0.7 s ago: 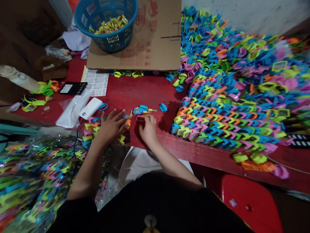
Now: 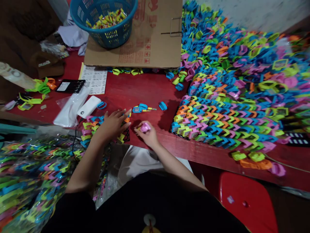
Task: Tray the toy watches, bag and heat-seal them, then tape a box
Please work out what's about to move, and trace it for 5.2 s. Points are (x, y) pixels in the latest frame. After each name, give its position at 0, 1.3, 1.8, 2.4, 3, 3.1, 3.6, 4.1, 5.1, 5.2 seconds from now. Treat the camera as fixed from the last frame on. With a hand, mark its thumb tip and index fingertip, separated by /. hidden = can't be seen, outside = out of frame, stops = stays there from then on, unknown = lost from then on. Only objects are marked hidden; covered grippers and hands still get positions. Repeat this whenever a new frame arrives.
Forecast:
black tray of colorful toy watches: (104, 131) (104, 131) (104, 131) (104, 131) (104, 131) (104, 131) (104, 129) (116, 123) (130, 123) (130, 123)
pink toy watch: (145, 127) (124, 120) hidden hidden hidden hidden hidden hidden hidden hidden
blue toy watch: (136, 109) (144, 126) (126, 126) (126, 127) (126, 127) hidden hidden hidden hidden hidden
blue toy watch: (143, 106) (143, 106) (143, 106) (147, 112) (131, 132) (127, 131) (129, 126) hidden hidden hidden
left hand: (129, 123)/(131, 112) (123, 122)/(129, 115) (124, 122)/(129, 114) (103, 118)/(103, 107) (93, 122)/(96, 114) (94, 122)/(96, 114) (94, 123)/(95, 115) (103, 126)/(100, 119) (65, 126)/(69, 124) (59, 118)/(63, 118)
right hand: (136, 129)/(140, 126) (131, 128)/(134, 127) (124, 133)/(122, 130) (141, 121)/(140, 122) (124, 134)/(124, 135) (125, 137)/(123, 134) (125, 110)/(125, 103) (131, 108)/(133, 112) outside/(97, 9) (87, 17)/(89, 24)

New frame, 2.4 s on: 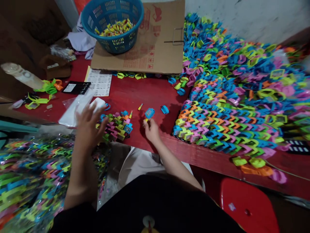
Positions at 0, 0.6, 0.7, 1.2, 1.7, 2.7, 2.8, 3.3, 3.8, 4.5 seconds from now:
black tray of colorful toy watches: (112, 127) (112, 127) (112, 127) (110, 128) (119, 123) (133, 123) stops
clear plastic bag: hidden hidden hidden hidden hidden (69, 114) (70, 110) (17, 157) outside (110, 181)
blue toy watch: (150, 113) (133, 133) (129, 132) (131, 127) hidden hidden hidden hidden hidden hidden
left hand: (108, 118)/(108, 107) (97, 121)/(101, 114) (98, 122)/(100, 114) (98, 123)/(99, 115) (107, 126)/(104, 119) (70, 124)/(74, 123) (65, 116)/(69, 116) outside/(16, 146) unknown
right hand: (143, 122)/(142, 123) (126, 135)/(126, 136) (127, 137)/(125, 135) (128, 111)/(128, 105) (134, 110)/(135, 114) (113, 4)/(107, 17) (98, 24)/(99, 30) (31, 143)/(13, 141) outside/(107, 202) (138, 145)/(142, 143)

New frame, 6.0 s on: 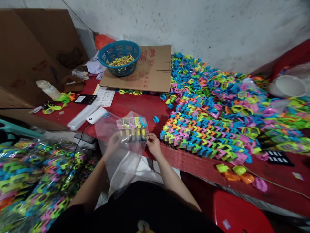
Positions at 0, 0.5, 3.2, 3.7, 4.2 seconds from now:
black tray of colorful toy watches: (132, 129) (132, 144) (63, 104) stops
black tray of colorful toy watches: (176, 130) (176, 130) (176, 130) (173, 127) (164, 124)
clear plastic bag: (122, 148) (126, 165) (67, 105) stops
clear plastic bag: hidden hidden (85, 112) (102, 127) (133, 151)
left hand: (125, 139)/(123, 136) (123, 144)/(120, 143) (79, 119)/(76, 121) unknown
right hand: (144, 139)/(146, 142) (141, 146)/(142, 148) (163, 149)/(164, 143) (156, 147)/(155, 142) (139, 163)/(143, 144)

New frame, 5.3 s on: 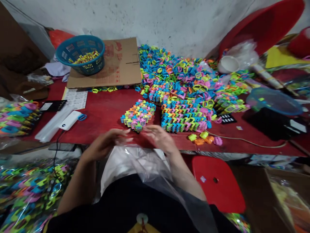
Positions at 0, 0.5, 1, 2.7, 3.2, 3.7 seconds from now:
black tray of colorful toy watches: (139, 115) (139, 115) (139, 115) (138, 123) (138, 131) (140, 137)
clear plastic bag: (157, 175) (141, 151) (144, 136) (142, 134) (141, 138) (142, 141)
left hand: (120, 144)/(126, 136) (119, 134)/(117, 129) (116, 128)/(116, 132) (121, 135)/(124, 138) (131, 137)/(125, 137) (126, 148)/(125, 149)
right hand: (143, 140)/(145, 142) (134, 135)/(133, 140) (138, 130)/(142, 135) (151, 133)/(148, 135) (147, 138)/(150, 138) (153, 141)/(155, 144)

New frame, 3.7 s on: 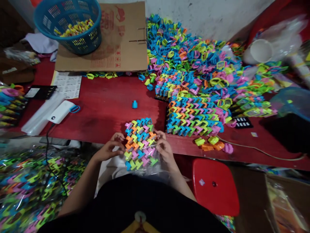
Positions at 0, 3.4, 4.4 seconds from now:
black tray of colorful toy watches: (140, 144) (32, 77) (32, 77)
black tray of colorful toy watches: (179, 117) (170, 114) (147, 119)
clear plastic bag: (143, 155) (28, 74) (28, 74)
clear plastic bag: hidden (89, 135) (155, 156)
left hand: (123, 151)/(123, 151) (73, 97)/(76, 110) (134, 175)/(124, 144)
right hand: (155, 146)/(156, 147) (160, 135)/(160, 130) (193, 138)/(187, 140)

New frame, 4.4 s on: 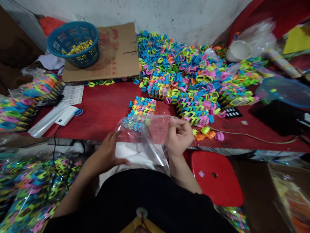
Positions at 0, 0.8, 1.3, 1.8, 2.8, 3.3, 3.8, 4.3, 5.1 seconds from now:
black tray of colorful toy watches: (140, 113) (140, 113) (140, 113) (140, 113) (142, 130) (142, 116) (141, 121) (142, 131) (127, 130)
clear plastic bag: (145, 139) (180, 140) (154, 173) (140, 145) (152, 169) (161, 120) (157, 143) (148, 148) (135, 143)
left hand: (129, 158)/(121, 134) (126, 135)/(121, 134) (132, 138)/(128, 140) (126, 114)/(123, 115) unknown
right hand: (172, 118)/(170, 123) (210, 127)/(210, 133) (143, 139)/(145, 144) (151, 117)/(152, 121) (154, 145)/(153, 147) (159, 132)/(156, 134) (151, 128)/(157, 129) (158, 138)/(159, 139) (156, 121)/(156, 125)

